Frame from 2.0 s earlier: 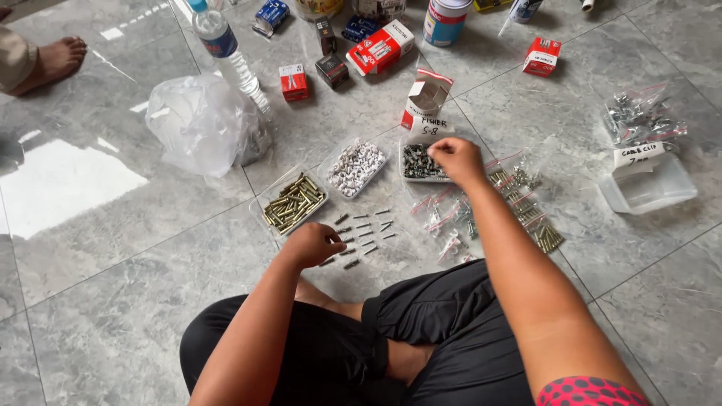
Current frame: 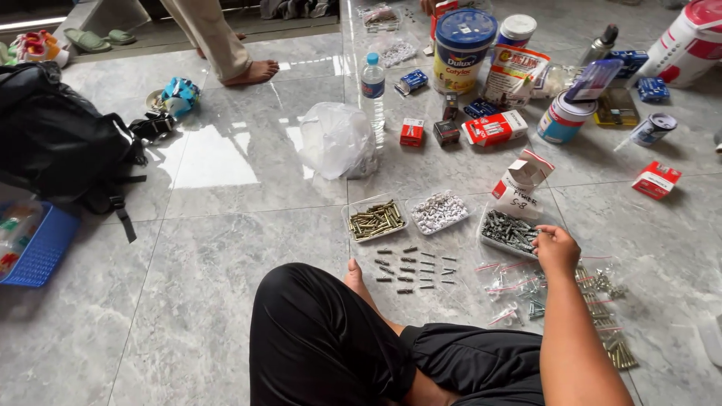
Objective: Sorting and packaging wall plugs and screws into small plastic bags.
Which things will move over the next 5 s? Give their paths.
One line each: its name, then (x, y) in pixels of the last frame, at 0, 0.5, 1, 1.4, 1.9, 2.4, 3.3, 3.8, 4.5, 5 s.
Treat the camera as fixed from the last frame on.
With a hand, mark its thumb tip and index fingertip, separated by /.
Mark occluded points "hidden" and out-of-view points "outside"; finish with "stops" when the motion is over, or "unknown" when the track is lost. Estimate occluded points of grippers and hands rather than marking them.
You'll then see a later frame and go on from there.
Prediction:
right hand: (541, 241)/(536, 230) (539, 240)/(536, 231) (547, 244)/(538, 237) (542, 242)/(539, 232) (520, 237)/(520, 220) (533, 232)/(529, 227) (516, 235)/(524, 225) (531, 225)/(540, 229) (519, 234)/(534, 243) (513, 232)/(527, 242)

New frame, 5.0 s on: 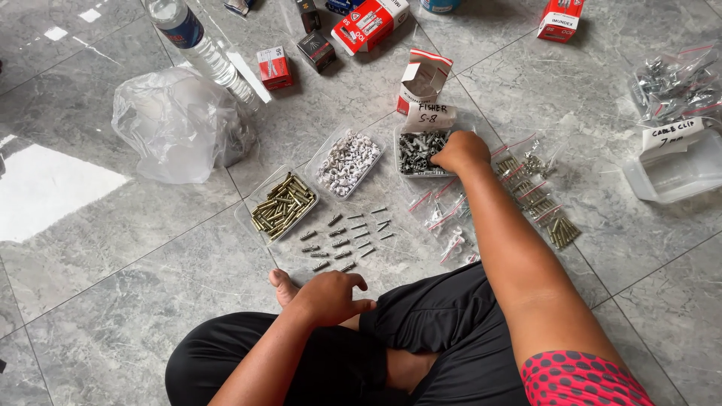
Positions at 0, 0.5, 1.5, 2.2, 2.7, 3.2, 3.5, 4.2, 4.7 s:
right hand: (432, 155)/(451, 157) (451, 141)/(466, 146) (435, 158)/(435, 158) (431, 157)/(431, 148) (450, 142)/(444, 144) (444, 154)/(436, 159) (433, 153)/(438, 155) (443, 155)/(437, 156) (438, 153)/(433, 146)

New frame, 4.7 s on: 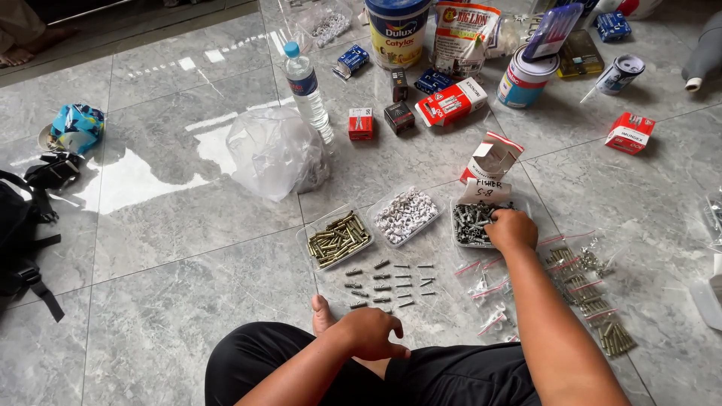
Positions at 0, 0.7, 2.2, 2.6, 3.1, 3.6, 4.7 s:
left hand: (411, 355)/(397, 337) (409, 358)/(399, 339) (410, 356)/(399, 339) (411, 356)/(398, 338) (408, 355)/(396, 337) (409, 343)/(400, 328) (410, 318)/(400, 322)
right hand: (493, 228)/(489, 221) (503, 212)/(507, 216) (495, 230)/(493, 228) (491, 228)/(493, 233) (501, 219)/(508, 230) (452, 273)/(444, 279) (409, 321)/(419, 332)

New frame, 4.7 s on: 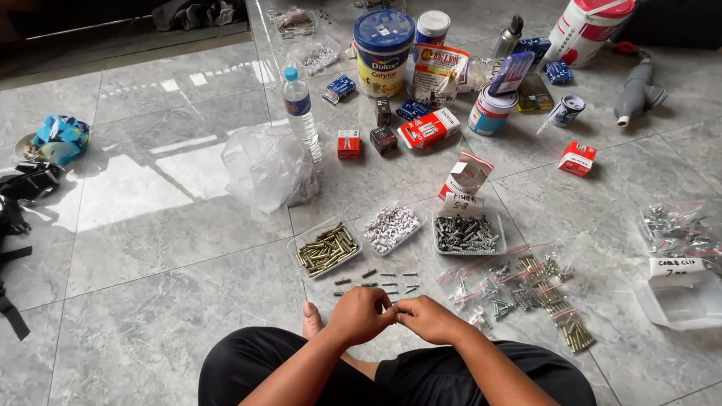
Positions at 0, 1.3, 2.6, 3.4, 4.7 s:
small silver screw: (395, 310) (389, 301) (423, 305) (415, 307) hidden
left hand: (397, 310)/(388, 314) (398, 310)/(388, 308) (340, 323)/(340, 318) (343, 320)/(341, 320) (342, 314)/(341, 319)
right hand: (396, 315)/(405, 325) (390, 292)/(379, 285) (425, 303)/(423, 304) (425, 304)/(422, 311) (417, 302)/(416, 308)

